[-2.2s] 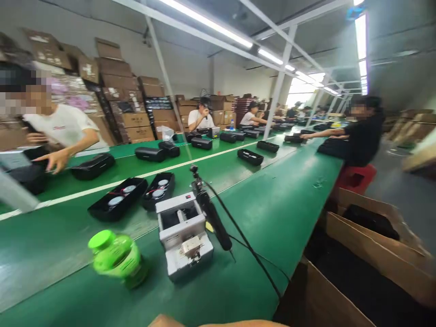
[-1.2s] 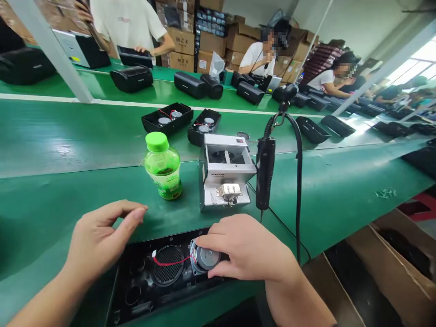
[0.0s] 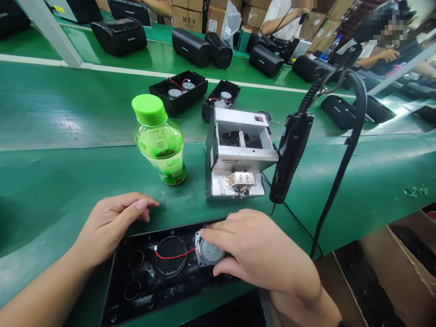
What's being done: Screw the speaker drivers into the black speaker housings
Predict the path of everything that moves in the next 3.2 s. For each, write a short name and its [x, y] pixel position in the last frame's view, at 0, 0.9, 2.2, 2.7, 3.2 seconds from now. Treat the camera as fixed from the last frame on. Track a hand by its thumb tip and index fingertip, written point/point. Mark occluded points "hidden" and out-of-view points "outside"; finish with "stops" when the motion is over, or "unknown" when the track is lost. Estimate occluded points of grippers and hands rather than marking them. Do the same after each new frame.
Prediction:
silver speaker driver with red wire: [210, 248] [209, 248] [221, 250] stops
left hand: [153, 197]/[154, 210] [155, 198]/[158, 210] [164, 194]/[158, 207] unknown

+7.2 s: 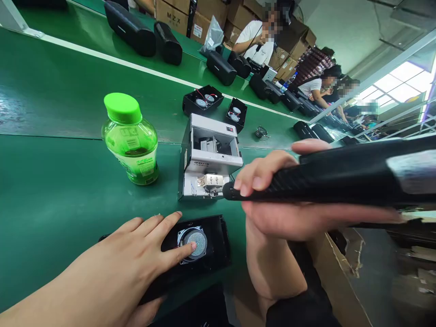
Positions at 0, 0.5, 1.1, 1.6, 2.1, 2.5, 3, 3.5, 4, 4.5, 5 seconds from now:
black corded electric screwdriver: [334, 179] [315, 152] [328, 258] [349, 300] hidden hidden [361, 317] [313, 273] outside outside [347, 252]
left hand: [153, 282]/[196, 246] [152, 283]/[195, 248] [169, 290]/[192, 248] [177, 288]/[196, 240] [197, 278]/[192, 291] [196, 277]/[179, 285] [183, 256]/[196, 235] [180, 249]/[196, 236] [178, 248]/[196, 237] [180, 249]/[196, 236] [197, 292]/[199, 271]

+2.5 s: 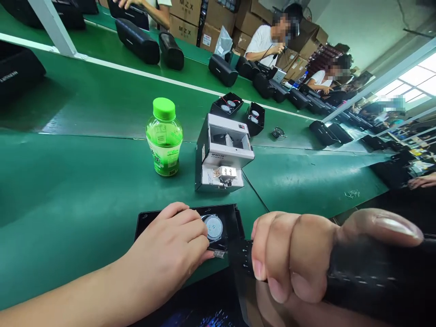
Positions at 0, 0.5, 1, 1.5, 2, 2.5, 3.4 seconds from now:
black corded electric screwdriver: hidden [347, 243] [315, 229] [308, 253] [309, 268] [339, 203] [280, 194]
left hand: [217, 244]/[201, 254] [202, 236]/[212, 219] [199, 229]/[212, 220] [197, 229]/[212, 221] [199, 230]/[212, 220] [217, 259]/[217, 247] [203, 269]/[205, 257]

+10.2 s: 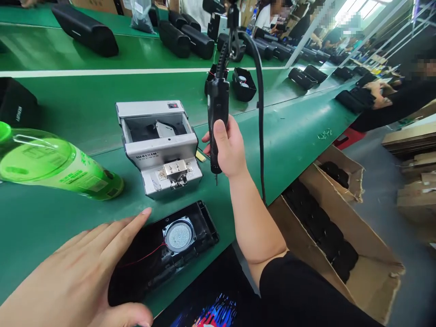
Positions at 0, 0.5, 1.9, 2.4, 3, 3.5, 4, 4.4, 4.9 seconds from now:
silver speaker driver with red wire: hidden outside outside outside outside [136, 262] [137, 260] [138, 259] [134, 261]
black corded electric screwdriver: [218, 124] [201, 131] [203, 133] [196, 129] [190, 133] stops
right hand: [214, 116]/[210, 122] [197, 130]/[207, 115] [193, 139]/[216, 105] [192, 141]/[206, 123] [147, 278]/[124, 271] [157, 267]/[156, 265] [163, 258]/[168, 267] [165, 254]/[167, 265] [166, 251]/[162, 265]

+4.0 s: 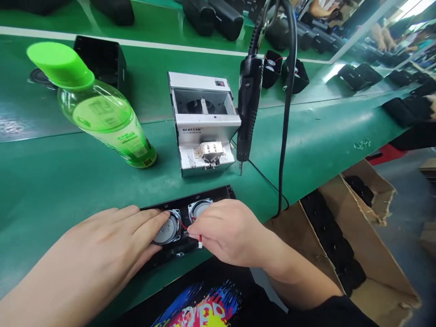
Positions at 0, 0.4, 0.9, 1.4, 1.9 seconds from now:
left hand: [157, 246]/[169, 222] [159, 240]/[167, 222] [163, 239]/[166, 222] [160, 235]/[166, 221] [159, 234]/[168, 221]
right hand: [194, 230]/[194, 239] [196, 227]/[194, 237] [196, 225]/[192, 237] [197, 224]/[193, 233] [241, 223]/[235, 205]

